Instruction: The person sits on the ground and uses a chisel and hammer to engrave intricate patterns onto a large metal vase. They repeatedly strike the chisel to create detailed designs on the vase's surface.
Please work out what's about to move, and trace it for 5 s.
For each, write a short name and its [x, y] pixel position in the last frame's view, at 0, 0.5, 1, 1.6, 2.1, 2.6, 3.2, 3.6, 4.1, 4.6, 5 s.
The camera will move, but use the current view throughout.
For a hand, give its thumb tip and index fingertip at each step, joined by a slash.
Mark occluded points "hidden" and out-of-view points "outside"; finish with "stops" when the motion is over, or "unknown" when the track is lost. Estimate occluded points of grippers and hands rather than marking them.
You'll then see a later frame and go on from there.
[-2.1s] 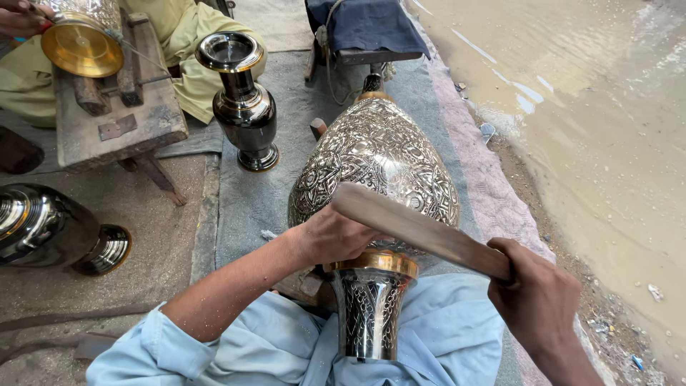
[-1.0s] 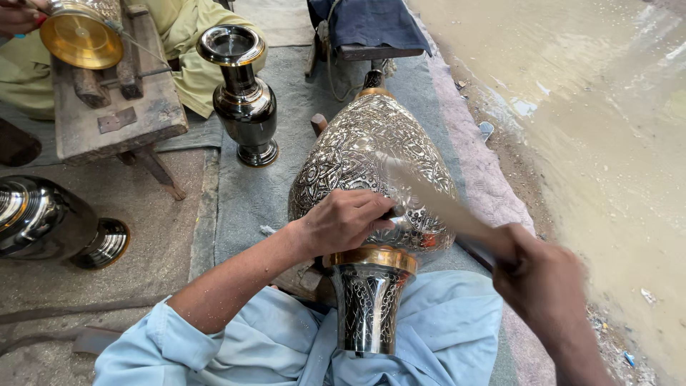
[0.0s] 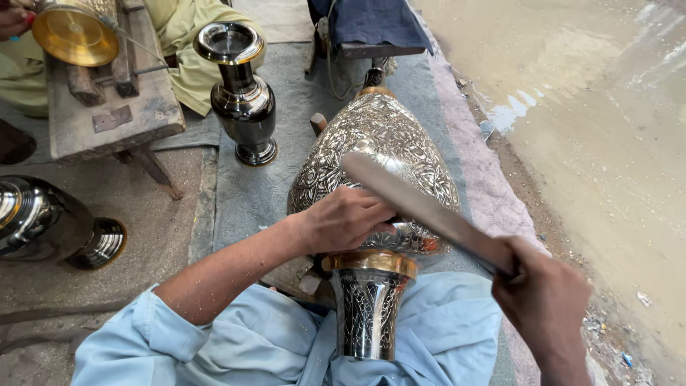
long flat wooden mallet stick: [437, 218] [439, 222] [471, 241] [513, 261] [465, 247] [628, 172] [469, 221] [454, 214] [469, 221] [475, 218] [475, 222]
small metal chisel: hidden hidden hidden [386, 213] [375, 222] [378, 227] hidden hidden hidden [385, 220] hidden
left hand: [394, 231]/[399, 211] [395, 230]/[399, 211] [394, 229]/[402, 215] [385, 215]/[384, 205] [394, 226]/[385, 218] [397, 223]/[385, 224] [388, 227]/[381, 222] [395, 225]/[385, 222] [394, 225]/[386, 221] [397, 223]/[388, 217] [404, 225]/[393, 215]
right hand: [491, 259]/[500, 237] [485, 263]/[495, 246] [493, 273]/[496, 257] [532, 317]/[539, 300] [492, 280]/[502, 282] [489, 215]/[508, 204] [520, 229]/[516, 217] [528, 246]/[505, 215] [553, 232]/[533, 208] [548, 247]/[529, 225] [560, 240]/[545, 226]

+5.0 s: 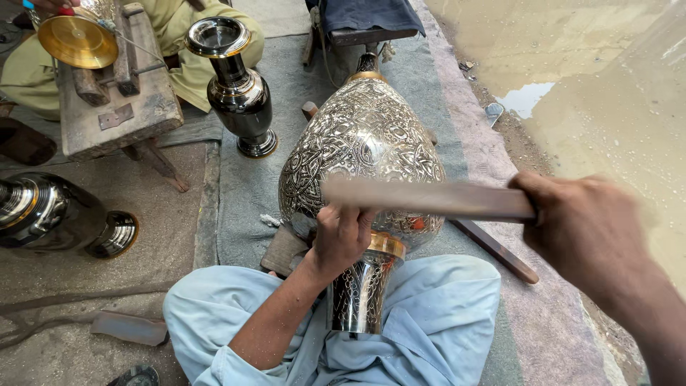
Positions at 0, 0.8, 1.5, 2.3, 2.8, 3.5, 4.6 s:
long flat wooden mallet stick: [456, 200] [472, 206] [534, 159] [457, 215] [473, 216] [446, 264] [444, 183]
small metal chisel: hidden hidden [374, 205] [369, 202] [365, 200] [326, 185] [369, 199]
left hand: [379, 205]/[367, 195] [380, 205]/[370, 200] [382, 210]/[377, 200] [378, 217]/[380, 201] [379, 206]/[368, 198] [339, 190]/[329, 177] [376, 210]/[370, 197]
right hand: [539, 215]/[526, 201] [524, 210]/[527, 211] [462, 210]/[464, 197] [510, 233]/[500, 196] [530, 249]/[534, 245] [427, 300]/[436, 301] [492, 237]/[485, 205]

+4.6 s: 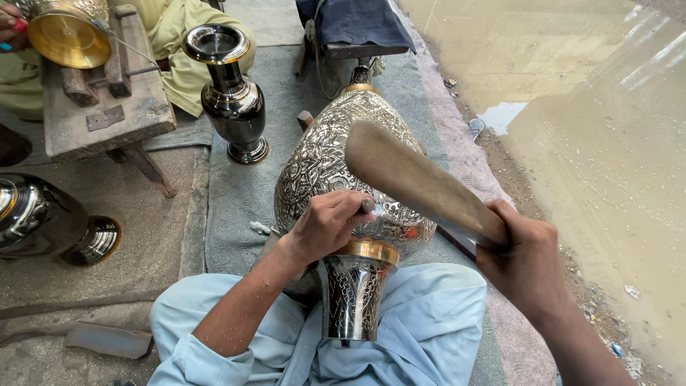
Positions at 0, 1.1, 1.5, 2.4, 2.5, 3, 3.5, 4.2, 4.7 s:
long flat wooden mallet stick: [437, 193] [487, 173] [434, 191] [571, 195] [421, 199] [411, 209] [415, 209] [457, 170] [462, 196]
right hand: [483, 245]/[476, 215] [483, 243]/[470, 212] [479, 236]/[467, 213] [479, 231]/[473, 207] [483, 228]/[474, 203] [486, 231]/[468, 202] [486, 230]/[473, 209] [483, 211]/[488, 203] [489, 231]/[473, 209]

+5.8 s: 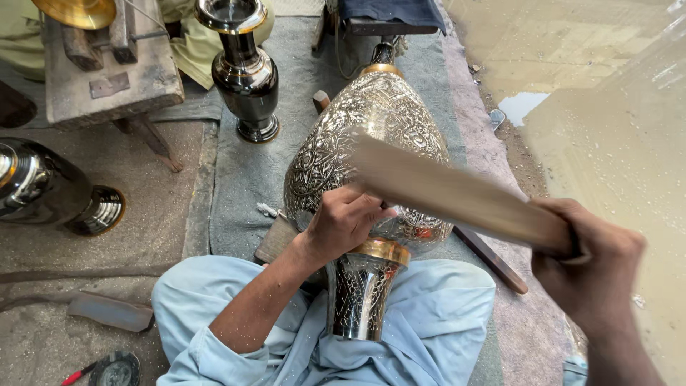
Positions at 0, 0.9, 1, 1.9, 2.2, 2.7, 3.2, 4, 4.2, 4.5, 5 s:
long flat wooden mallet stick: [477, 204] [476, 217] [484, 239] [437, 139] [453, 137] [483, 66] [480, 165] [569, 80] [583, 86] [490, 162] [474, 149]
small metal chisel: [384, 205] [311, 170] [342, 193] [345, 192] [347, 189] [350, 187] [353, 198] [357, 189] [359, 189] stops
left hand: [394, 210]/[390, 197] [332, 172]/[329, 165] [359, 195]/[353, 190] [364, 192]/[356, 190] [367, 191]/[358, 192] [368, 191]/[359, 188] [369, 194]/[360, 186] [371, 196]/[361, 192] [373, 196]/[364, 191] stops
right hand: [510, 228]/[513, 211] [480, 254]/[495, 252] [454, 258]/[468, 257] [483, 156]/[472, 147] [477, 147]/[458, 129] [489, 167]/[467, 135] [509, 154]/[499, 160] [496, 173]/[476, 152] [497, 163]/[481, 150] [495, 154]/[491, 157] [491, 152]/[489, 140]

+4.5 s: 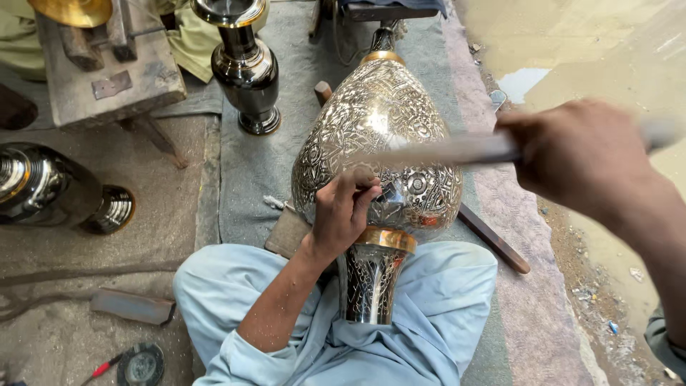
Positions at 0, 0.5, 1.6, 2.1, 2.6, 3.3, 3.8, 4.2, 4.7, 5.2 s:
long flat wooden mallet stick: [493, 148] [477, 135] [493, 193] [452, 257] [627, 152] [374, 169] [383, 169] [361, 104] [367, 106] [418, 165]
small metal chisel: [364, 177] [365, 182] hidden [334, 180] [362, 167] [361, 195] [361, 187] [362, 170] [369, 168] [375, 174]
left hand: [377, 187]/[368, 179] [377, 188]/[368, 180] [372, 204]/[368, 190] [347, 184]/[336, 174] [381, 176]/[370, 163] [374, 179]/[359, 164] [380, 176]/[366, 173] [380, 174]/[368, 171] [383, 175]/[372, 167] [390, 173]/[377, 167]
right hand: [498, 140]/[494, 143] [494, 138]/[491, 126] [527, 197]/[522, 187] [436, 287]/[440, 279] [538, 238]/[617, 195] [456, 212]/[423, 174] [465, 196]/[422, 163] [459, 179]/[450, 129] [460, 181]/[452, 125] [465, 210]/[443, 167]

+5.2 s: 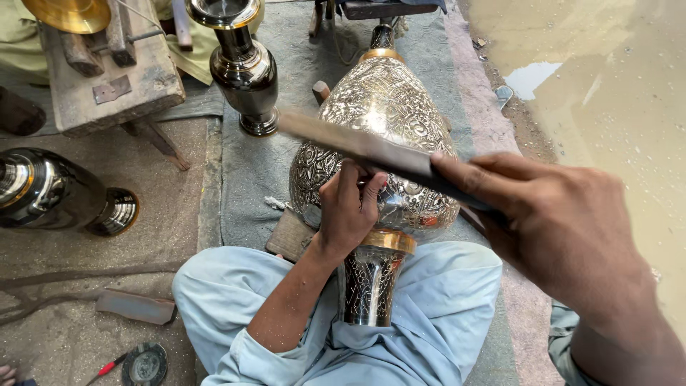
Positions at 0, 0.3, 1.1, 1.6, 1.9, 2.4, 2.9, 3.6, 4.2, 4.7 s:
long flat wooden mallet stick: [407, 163] [400, 150] [415, 165] [415, 148] [408, 113] [420, 168] [409, 145] [467, 225] [618, 188] [510, 175]
small metal chisel: [368, 173] [365, 164] [370, 171] [371, 167] [375, 168] [379, 177] [383, 169] [405, 172] [415, 173] [419, 171]
left hand: [383, 171]/[370, 166] [383, 173]/[370, 167] [384, 178]/[373, 170] [385, 179]/[375, 167] [386, 180]/[378, 168] [390, 184]/[378, 173] [391, 187]/[380, 170] [406, 191]/[412, 168] [410, 193]/[413, 173] [412, 192]/[415, 172]
right hand: [456, 208]/[432, 165] [459, 206]/[449, 157] [467, 204]/[447, 166] [485, 201]/[480, 161] [482, 192]/[488, 140] [468, 215]/[455, 178] [471, 222]/[472, 167] [453, 268]/[464, 274] [510, 209]/[516, 211] [521, 209]/[529, 196]

